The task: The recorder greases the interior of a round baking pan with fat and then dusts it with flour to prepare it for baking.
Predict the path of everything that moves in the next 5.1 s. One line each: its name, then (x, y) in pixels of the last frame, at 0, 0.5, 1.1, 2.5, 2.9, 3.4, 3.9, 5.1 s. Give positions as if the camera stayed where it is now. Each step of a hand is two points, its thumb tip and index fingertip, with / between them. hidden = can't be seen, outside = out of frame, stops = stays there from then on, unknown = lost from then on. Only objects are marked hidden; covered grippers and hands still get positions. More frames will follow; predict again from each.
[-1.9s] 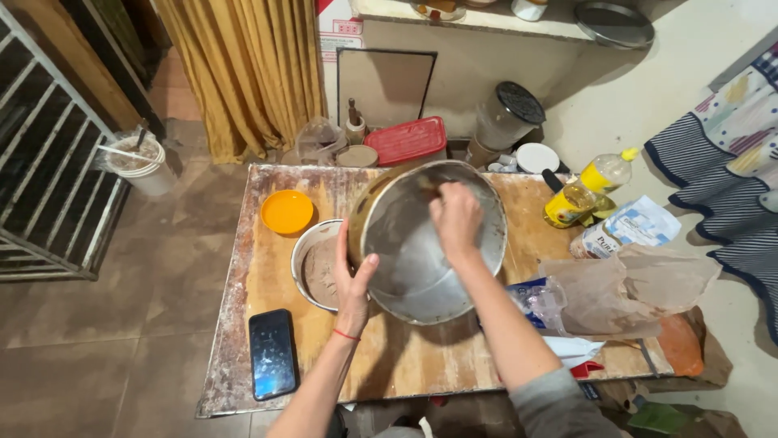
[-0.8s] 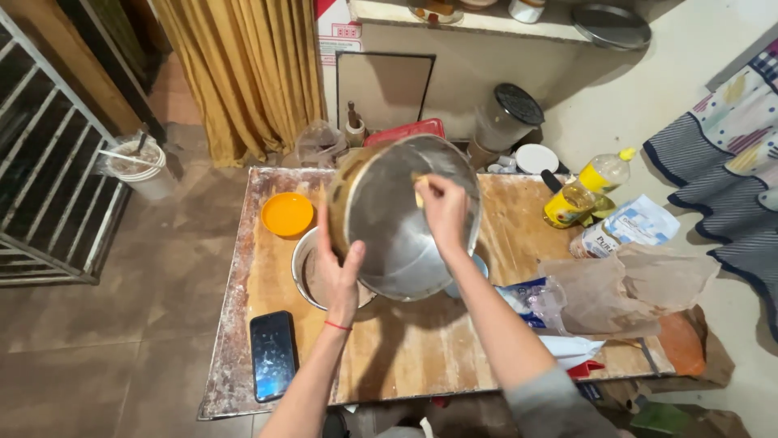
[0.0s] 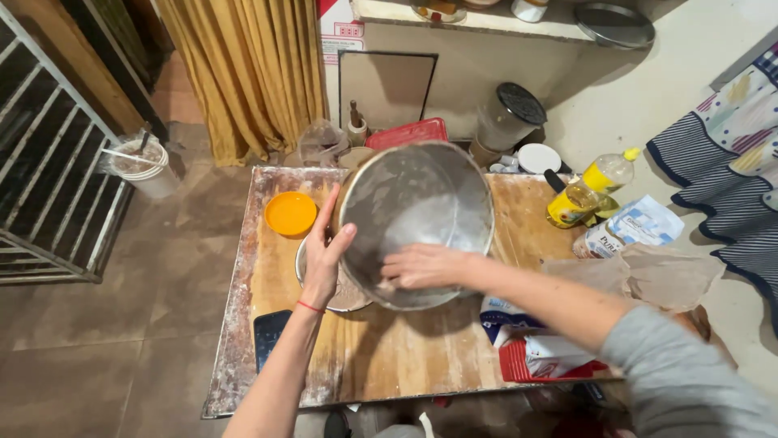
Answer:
round metal baking pan: (416, 225) (407, 220) (405, 201) (419, 210) (419, 227) (409, 220) (416, 205) (412, 203)
small piece of butter: (387, 283) hidden hidden (400, 191) hidden hidden hidden hidden
left hand: (350, 229)/(335, 187) (373, 217)/(343, 169) (382, 221)/(341, 166) (340, 204)/(335, 175) (347, 205)/(342, 176) (371, 213)/(348, 169) (388, 221)/(346, 166) (390, 237)/(345, 178)
right hand: (407, 282)/(406, 280) (424, 181)/(420, 175) (385, 245)/(381, 235) (412, 191)/(414, 199) (397, 264)/(400, 262) (439, 185)/(446, 180) (393, 256)/(390, 249) (397, 242)/(400, 240)

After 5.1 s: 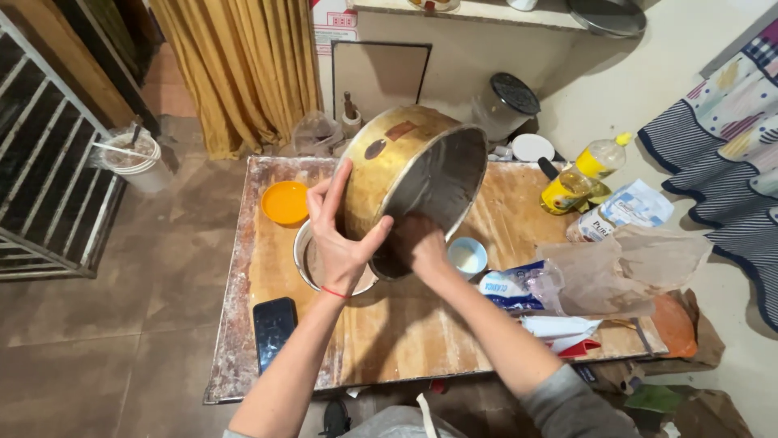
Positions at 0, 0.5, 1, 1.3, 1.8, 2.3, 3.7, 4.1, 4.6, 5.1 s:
round metal baking pan: (413, 189) (406, 195) (411, 190) (402, 192) (398, 189) (408, 201) (416, 205) (438, 216) (423, 224) (424, 205)
small piece of butter: hidden hidden hidden (419, 181) (394, 212) (396, 202) hidden hidden hidden hidden
left hand: (391, 222)/(346, 163) (377, 226)/(334, 171) (385, 222)/(343, 168) (348, 220)/(314, 178) (335, 222)/(312, 190) (343, 224)/(320, 187) (398, 253)/(354, 200) (398, 266)/(363, 198) (372, 243)/(350, 187) (374, 234)/(345, 178)
right hand: (397, 232)/(400, 230) (408, 240)/(404, 228) (411, 239)/(408, 234) (418, 182)/(425, 182) (409, 218)/(409, 219) (417, 209)/(410, 205) (435, 147)/(436, 148) (438, 160)/(430, 162) (388, 276)/(385, 273) (405, 181)/(402, 183)

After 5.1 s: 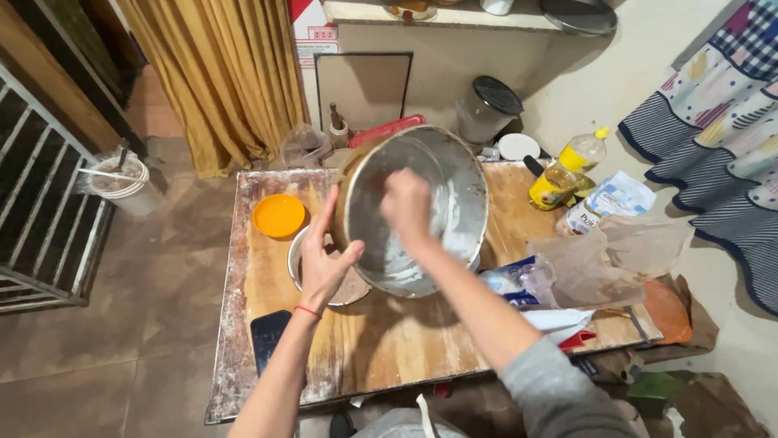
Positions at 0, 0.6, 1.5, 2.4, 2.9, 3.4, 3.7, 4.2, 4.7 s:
round metal baking pan: (413, 212) (410, 224) (396, 207) (386, 210) (390, 216) (411, 232) (398, 233) (390, 222) (359, 201)
left hand: (365, 242)/(335, 189) (363, 250)/(335, 192) (371, 251)/(330, 197) (379, 250)/(337, 197) (356, 256)/(312, 221) (351, 252)/(327, 217) (361, 258)/(328, 216) (350, 248)/(315, 211) (310, 223)/(284, 199)
right hand: (394, 190)/(391, 192) (386, 259)/(391, 257) (365, 262)/(356, 259) (364, 272)/(360, 260) (401, 159)/(403, 159) (362, 204)/(358, 197) (406, 205)/(402, 198) (364, 251)/(362, 244) (466, 194)/(467, 198)

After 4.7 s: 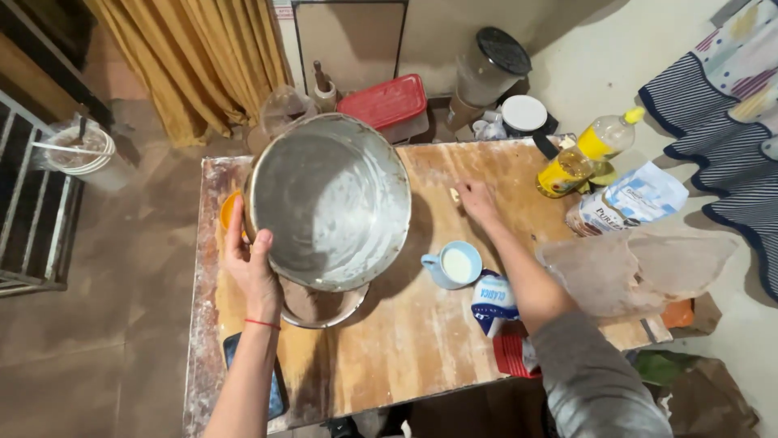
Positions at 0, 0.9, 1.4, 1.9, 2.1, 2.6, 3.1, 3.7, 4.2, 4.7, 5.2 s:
round metal baking pan: (328, 202) (370, 193) (179, 192) (217, 305) (294, 307) (335, 290) stops
white bowl of chocolate batter: (321, 290) (321, 290) (321, 290) (328, 218) (345, 180) (307, 186) stops
left hand: (267, 231)/(239, 200) (295, 205)/(296, 180) (91, 272)/(111, 235) (112, 362)/(132, 338) (206, 336)/(211, 314) (263, 300)/(253, 286) (263, 272)/(266, 258) (254, 270)/(256, 255) stops
right hand: (457, 181)/(458, 186) (469, 187)/(480, 195) (362, 224)/(383, 202) (368, 201)/(375, 192) (390, 168)/(405, 168) (334, 291)/(339, 258) (309, 269)/(338, 245) (320, 310)/(315, 282) (282, 321)/(275, 309) (321, 263)/(312, 248) (317, 294)/(301, 273)

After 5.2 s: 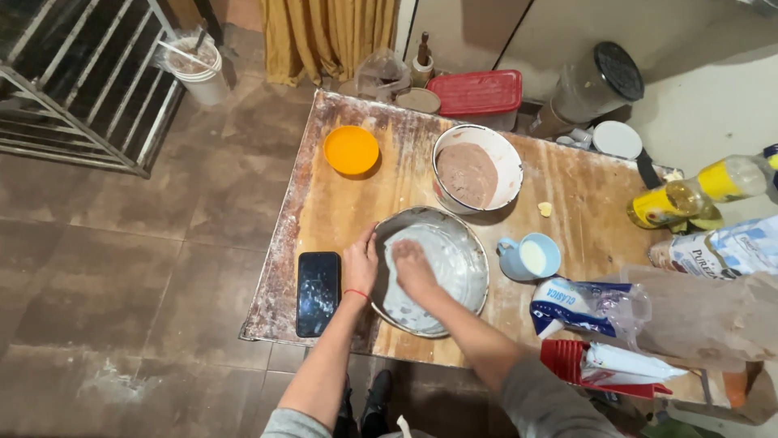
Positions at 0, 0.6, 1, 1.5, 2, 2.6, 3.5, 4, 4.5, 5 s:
round metal baking pan: (427, 271) (425, 273) (438, 285) (437, 279) (441, 276) (438, 272) (442, 273) (440, 270) (432, 271) (432, 279)
left hand: (372, 236)/(375, 225) (358, 257)/(339, 226) (397, 236)/(400, 227) (395, 235)/(398, 226) (392, 233)/(395, 225) (391, 232)/(394, 224) (389, 238)/(390, 228) (389, 236)/(389, 227) (398, 229)/(393, 212) (392, 228)/(394, 221)
right hand: (406, 270)/(395, 246) (421, 262)/(429, 232) (409, 254)/(422, 237) (418, 257)/(412, 240) (418, 270)/(411, 251) (393, 280)/(386, 264) (430, 274)/(412, 250) (415, 263)/(404, 239) (438, 321)/(407, 324) (410, 264)/(400, 254)

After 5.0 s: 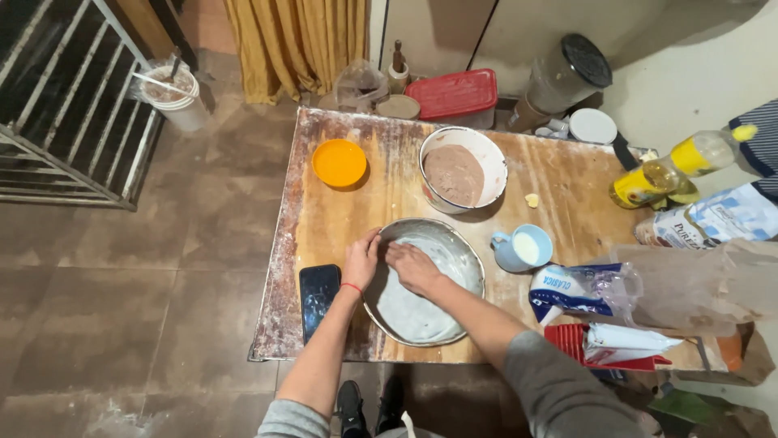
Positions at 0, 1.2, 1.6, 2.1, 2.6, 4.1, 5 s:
round metal baking pan: (422, 282) (428, 274) (432, 273) (430, 275) (428, 275) (437, 273) (422, 278)
right hand: (399, 269)/(389, 260) (433, 264)/(428, 247) (428, 258)/(425, 239) (421, 259)/(411, 240) (405, 263)/(392, 243) (405, 264)/(401, 241) (385, 304)/(381, 304)

